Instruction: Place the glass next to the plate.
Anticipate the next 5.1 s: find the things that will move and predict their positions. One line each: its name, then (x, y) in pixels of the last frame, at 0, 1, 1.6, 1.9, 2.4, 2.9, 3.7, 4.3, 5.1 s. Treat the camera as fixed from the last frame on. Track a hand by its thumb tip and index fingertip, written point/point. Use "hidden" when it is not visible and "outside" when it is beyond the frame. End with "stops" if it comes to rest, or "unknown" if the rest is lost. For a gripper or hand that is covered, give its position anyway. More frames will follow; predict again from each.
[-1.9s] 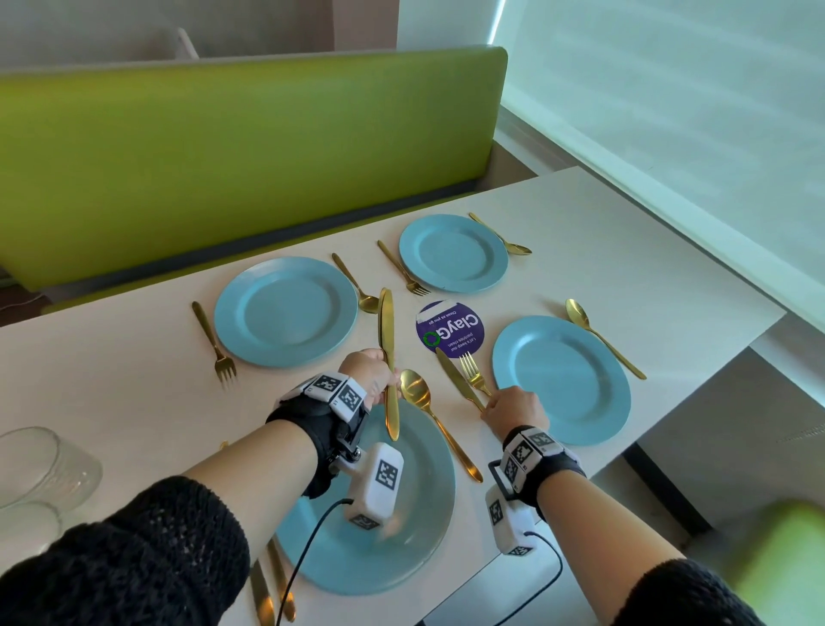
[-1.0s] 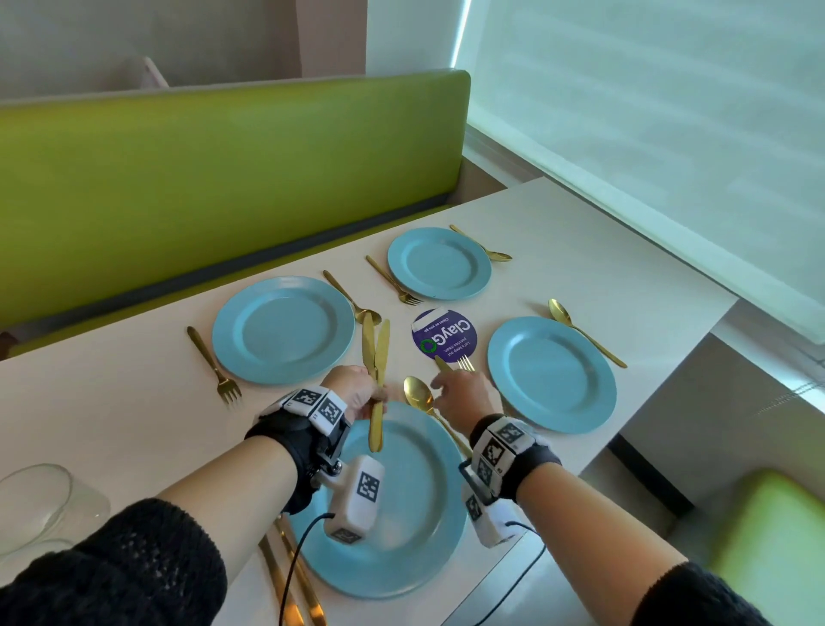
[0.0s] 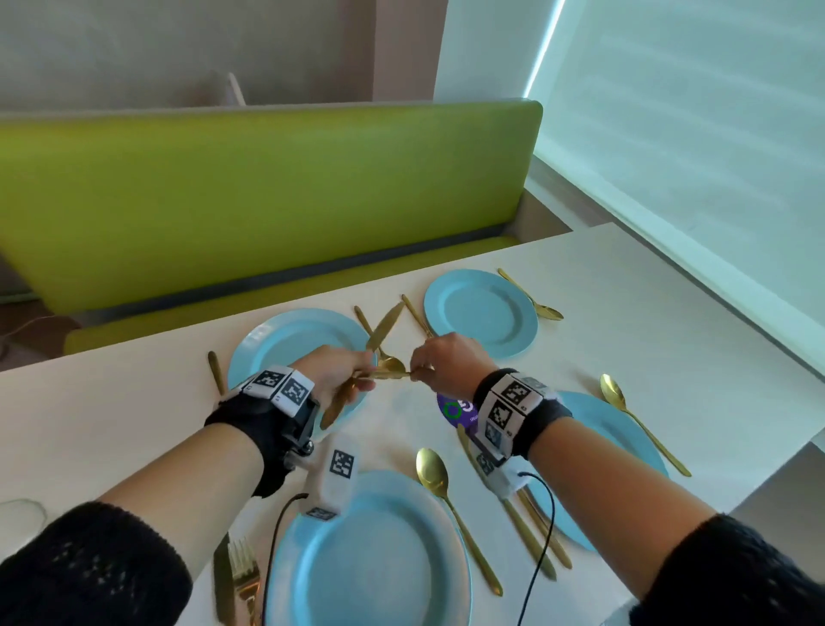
gold table knife: (391, 374) (408, 323) (404, 317) (415, 339) stops
gold table knife: (362, 363) (315, 335) (316, 333) (310, 340) (285, 407) (193, 446) (191, 414) (195, 390) (210, 420)
left hand: (371, 352)/(375, 369) (311, 335)/(317, 331) (314, 333)/(320, 330) (312, 360)/(316, 347) (294, 411)/(296, 387) (201, 413)/(179, 424) (108, 380)/(107, 375) (108, 382)/(98, 380) (150, 384)/(139, 381)
right hand: (413, 368)/(409, 370) (419, 328)/(421, 332) (421, 320)/(421, 324) (398, 318)/(410, 313) (311, 394)/(301, 389) (224, 439)/(225, 437) (203, 422)/(216, 421) (209, 396)/(216, 397) (203, 436)/(206, 441)

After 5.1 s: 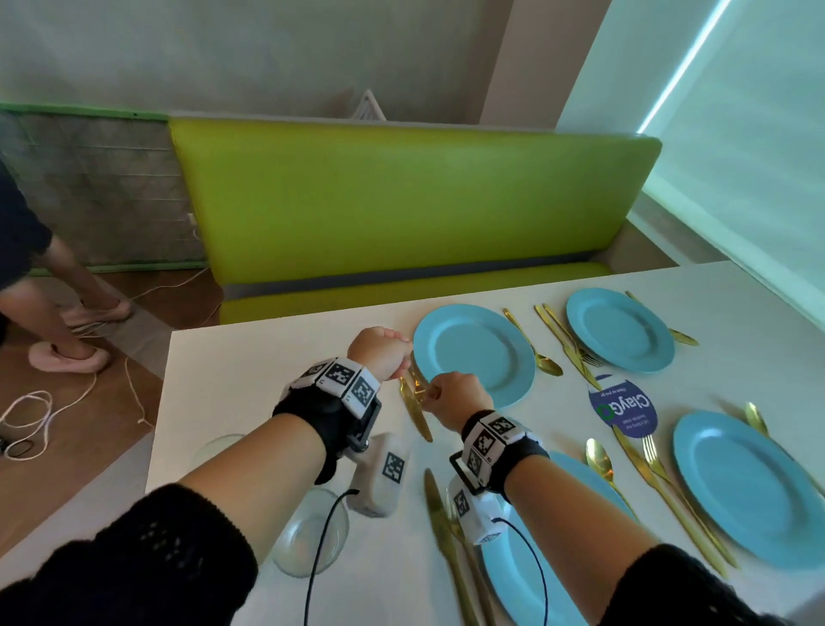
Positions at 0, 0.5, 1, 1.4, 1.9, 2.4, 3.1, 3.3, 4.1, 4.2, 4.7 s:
clear textured drinking glass: (226, 564) (226, 564) (226, 564) (226, 564) (226, 563) (404, 511) (629, 365) (640, 363) (653, 381) (654, 383) (657, 392)
clear textured drinking glass: (309, 532) (309, 532) (309, 532) (309, 532) (313, 535) (508, 493) (741, 378) (744, 371) (733, 370) stops
left hand: (407, 346)/(408, 342) (496, 472)/(503, 475) (326, 595)/(295, 598) (267, 581)/(169, 560) (275, 579)/(209, 528) (434, 543)/(384, 474) (649, 398)/(603, 352) (669, 395)/(619, 355) (664, 412)/(631, 371) (665, 415)/(631, 371) (667, 425)/(632, 371)
right hand: (426, 397)/(425, 402) (528, 517)/(532, 505) (451, 602)/(458, 584) (303, 602)/(358, 515) (290, 576)/(339, 507) (477, 518)/(524, 479) (707, 386)/(749, 389) (711, 376)/(753, 386) (692, 374)/(730, 381) (691, 373)/(731, 383) (708, 393)/(761, 385)

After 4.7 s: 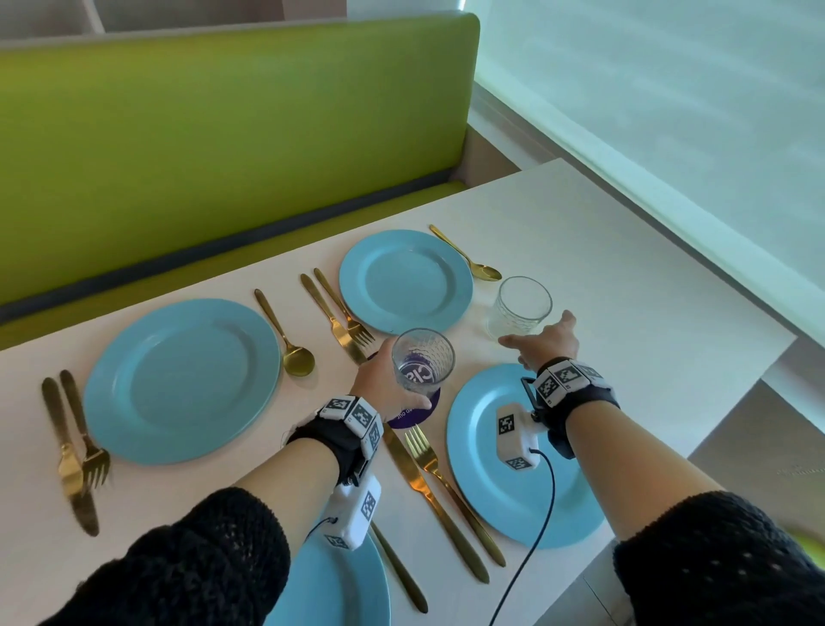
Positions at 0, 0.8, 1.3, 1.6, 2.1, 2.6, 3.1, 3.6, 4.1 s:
clear textured drinking glass: outside outside outside outside outside outside (144, 455) (152, 450) (129, 490)
clear textured drinking glass: outside outside outside outside outside (193, 439) (318, 398) (327, 394) (320, 402)
left hand: (432, 404)/(401, 340) (126, 594)/(126, 554) outside outside outside outside (186, 487)/(138, 422) (192, 479)/(146, 419) (163, 530)/(131, 455)
right hand: (500, 339)/(560, 313) (295, 507)/(345, 460) outside outside outside (159, 471)/(244, 416) (290, 427)/(357, 388) (293, 427)/(360, 384) (289, 443)/(374, 376)

